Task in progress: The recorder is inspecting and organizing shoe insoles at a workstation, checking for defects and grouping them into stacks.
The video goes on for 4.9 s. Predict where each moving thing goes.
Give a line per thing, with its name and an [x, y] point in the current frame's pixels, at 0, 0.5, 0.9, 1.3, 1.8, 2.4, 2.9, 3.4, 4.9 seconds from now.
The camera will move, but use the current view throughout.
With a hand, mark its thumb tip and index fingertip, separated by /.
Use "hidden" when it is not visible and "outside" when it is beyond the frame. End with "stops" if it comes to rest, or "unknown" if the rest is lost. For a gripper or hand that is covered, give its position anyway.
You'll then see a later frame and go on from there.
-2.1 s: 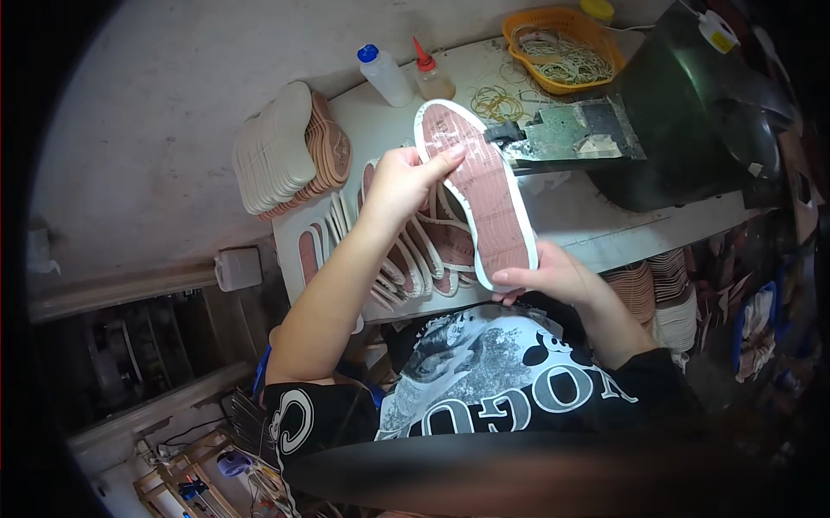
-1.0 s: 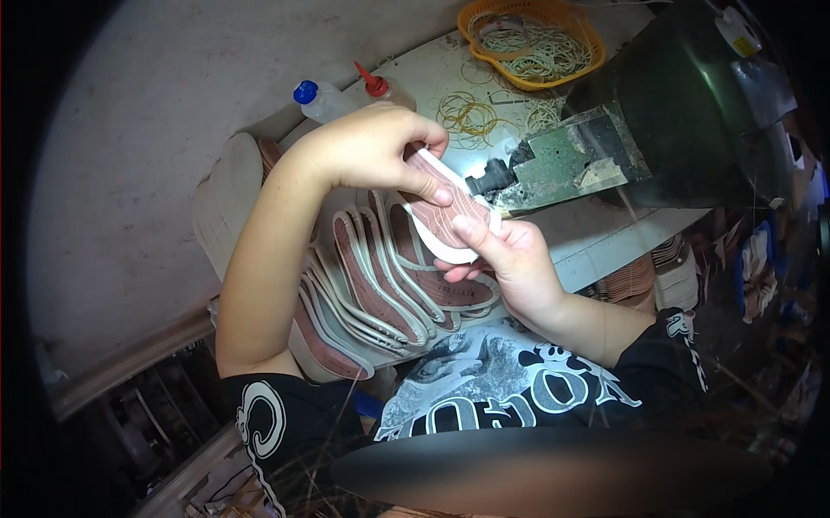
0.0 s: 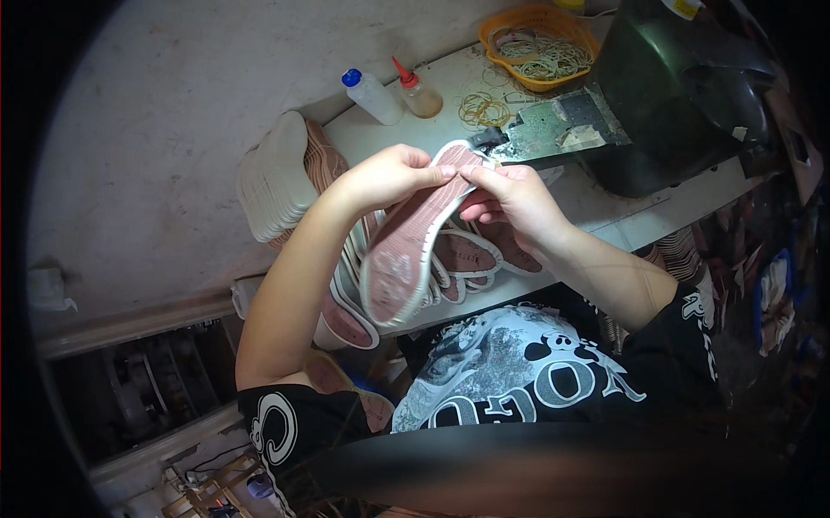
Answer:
pink insole with white rim: [415, 233] [497, 211] [464, 191] [399, 253] [411, 273] [383, 219] [376, 250] [382, 242] [382, 242]
pink insole with white rim: [345, 322] [345, 322] [345, 322] [345, 322] [345, 322] [336, 301] [335, 303] [409, 238] [461, 188]
left hand: [452, 172]/[432, 191] [463, 157]/[434, 200] [433, 129]/[423, 163] [368, 220]/[386, 197] [372, 283]/[372, 223] [330, 278]/[297, 283] [341, 305]/[307, 302] [418, 249]/[408, 227] [447, 142]/[441, 146]
right hand: [467, 168]/[459, 187] [534, 233]/[520, 242] [495, 199]/[474, 208] [454, 303]/[445, 297] [460, 276]/[442, 294] [431, 231]/[427, 224] [454, 280]/[442, 267] [468, 282]/[430, 237] [494, 238]/[482, 232]

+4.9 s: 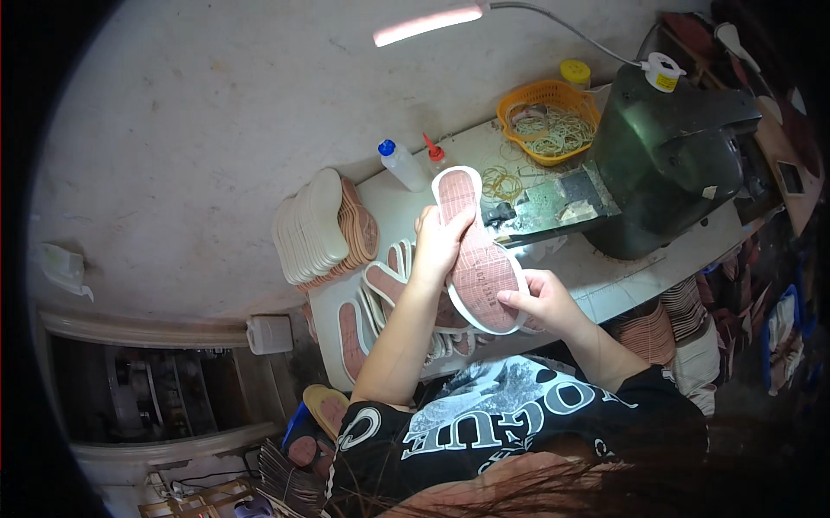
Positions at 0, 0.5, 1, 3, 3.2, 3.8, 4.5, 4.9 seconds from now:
pink insole with white rim: [476, 253] [476, 240] [462, 236] [484, 260] [479, 252] [470, 226] [434, 273] [513, 293]
left hand: [466, 211]/[461, 214] [467, 194]/[463, 197] [468, 238]/[476, 207] [457, 224]/[447, 244] [454, 213]/[443, 235] [468, 234]/[480, 208] [470, 247]/[457, 256] [491, 243]/[476, 276]
right hand: [502, 297]/[492, 292] [492, 294]/[481, 301] [478, 252]/[464, 265] [504, 322]/[504, 331] [496, 307]/[494, 317] [481, 251]/[474, 269] [489, 237]/[475, 255] [500, 257]/[495, 272]

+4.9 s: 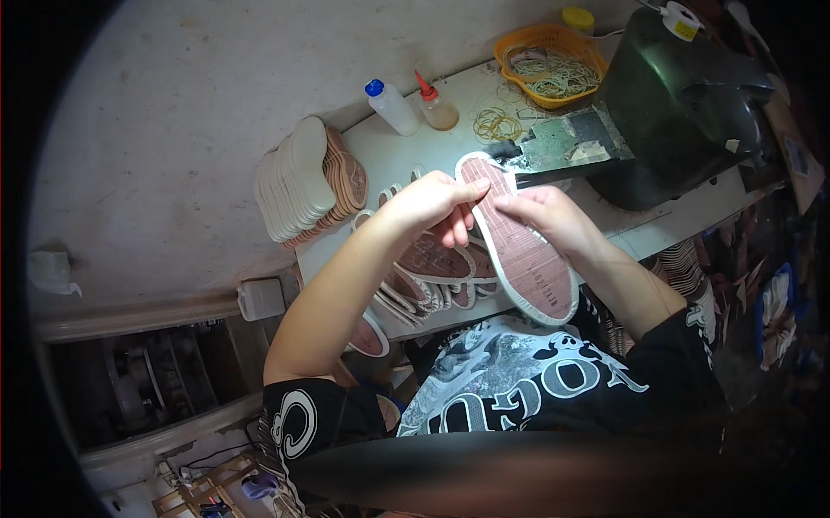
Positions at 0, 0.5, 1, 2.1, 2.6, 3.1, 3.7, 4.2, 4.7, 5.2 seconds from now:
pink insole with white rim: [515, 240] [494, 209] [426, 253] [405, 263] [406, 254] [406, 246] stops
pink insole with white rim: [367, 335] [367, 335] [367, 335] [333, 303] [395, 250] [481, 250] [465, 234] [448, 204] [472, 193] [464, 186]
left hand: [489, 187]/[474, 223] [462, 148]/[442, 185] [395, 224]/[409, 206] [335, 301]/[300, 304] [369, 266]/[375, 250] [461, 237]/[465, 222] [479, 225]/[458, 187] [451, 171]/[429, 156] [459, 138]/[452, 142] [456, 126]/[446, 140]
right hand: [499, 201]/[494, 218] [524, 213]/[509, 216] [447, 306]/[438, 286] [449, 297]/[428, 288] [432, 302]/[417, 273] [488, 251]/[455, 250] [489, 264]/[484, 268] [481, 225]/[478, 235] [502, 205]/[490, 211] [485, 243]/[476, 254]

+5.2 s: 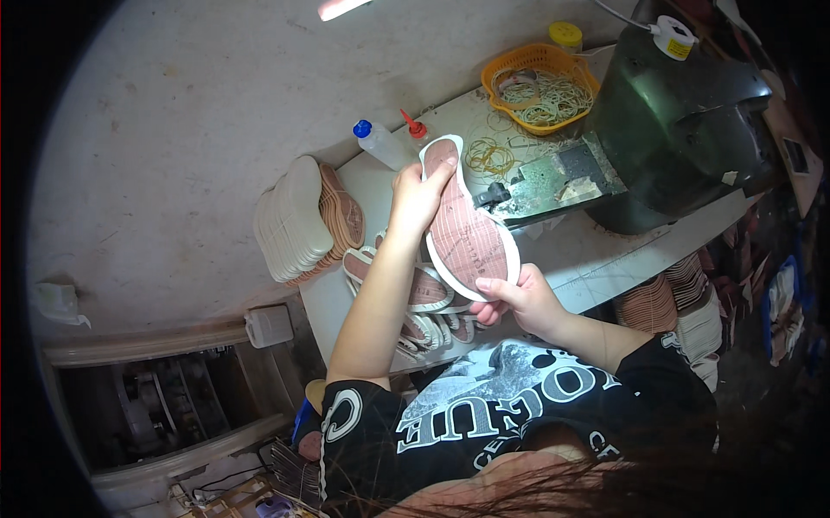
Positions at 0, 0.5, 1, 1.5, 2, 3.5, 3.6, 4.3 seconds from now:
pink insole with white rim: [462, 223] [452, 222] [427, 233] [459, 280] [480, 264] [458, 224] [457, 225] [444, 289]
left hand: [452, 163]/[443, 175] [461, 222]/[450, 195] [459, 214]/[437, 212] [470, 220]/[447, 245] [466, 225]/[457, 248] [456, 223]/[449, 205] [456, 223]/[448, 207] [469, 231]/[465, 251]
right hand: [482, 285]/[473, 294] [476, 242]/[463, 255] [482, 224]/[465, 241] [476, 258]/[466, 264] [484, 232]/[479, 244] [480, 232]/[466, 251] [480, 233]/[466, 251] [482, 230]/[468, 244]

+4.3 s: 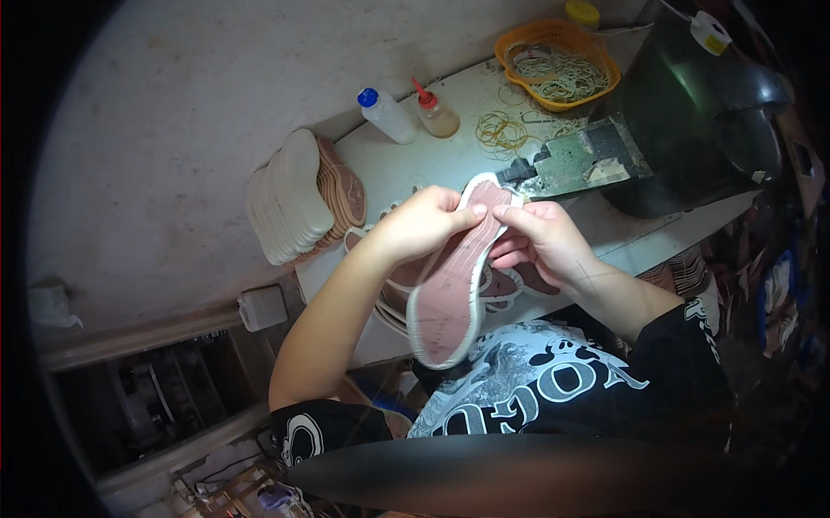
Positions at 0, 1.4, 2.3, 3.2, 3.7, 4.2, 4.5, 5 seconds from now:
pink insole with white rim: [459, 269] [394, 269] [385, 298] hidden hidden hidden hidden hidden
stack of white-rimmed pink insoles: [399, 300] [399, 300] [412, 286] [415, 277] [393, 288] [388, 290] [393, 290] [393, 295]
left hand: [488, 207]/[481, 229] [376, 280]/[365, 277] [385, 294]/[379, 268] [404, 273]/[387, 278] [384, 299]/[362, 280] [382, 291]/[365, 286] [368, 277]/[363, 281] [384, 269]/[336, 263]
right hand: [503, 206]/[486, 222] [419, 284]/[416, 243] [400, 318]/[403, 265] [429, 295]/[426, 249] [406, 318]/[404, 269] [401, 335]/[397, 284] [402, 309]/[411, 253] [408, 328]/[411, 267]

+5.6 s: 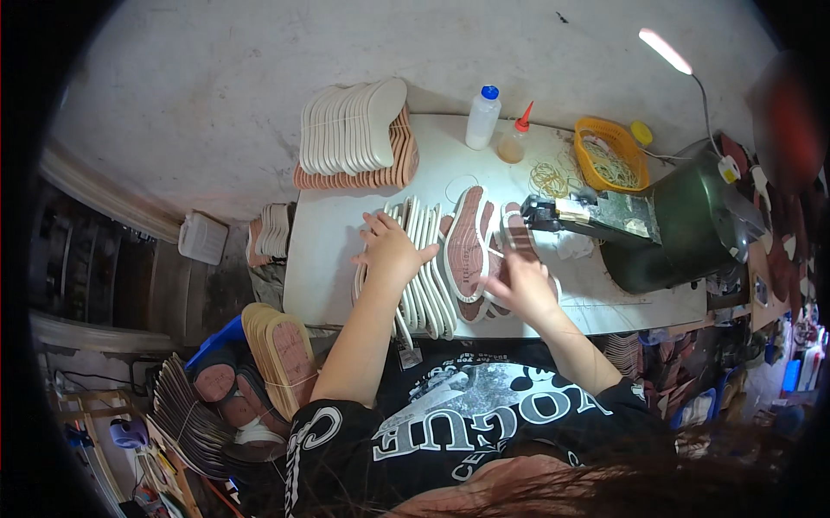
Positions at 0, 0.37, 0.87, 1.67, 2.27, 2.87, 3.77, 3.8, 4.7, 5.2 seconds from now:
stack of white-rimmed pink insoles: [409, 272] [421, 268] [413, 273] [409, 272] [422, 277] [422, 268] [430, 247] [429, 245] [423, 283] [433, 279]
small bunch of pink insoles: [521, 241] [521, 241] [521, 241] [521, 241] [523, 249] [477, 280] hidden hidden hidden hidden
right hand: [486, 278]/[508, 242] [455, 281]/[482, 240] [454, 300]/[451, 254] [455, 310]/[467, 261] [521, 294]/[519, 284] [473, 281]/[484, 253] [463, 282]/[462, 238] [468, 285]/[466, 237] [462, 275]/[478, 286] [464, 282]/[497, 262]

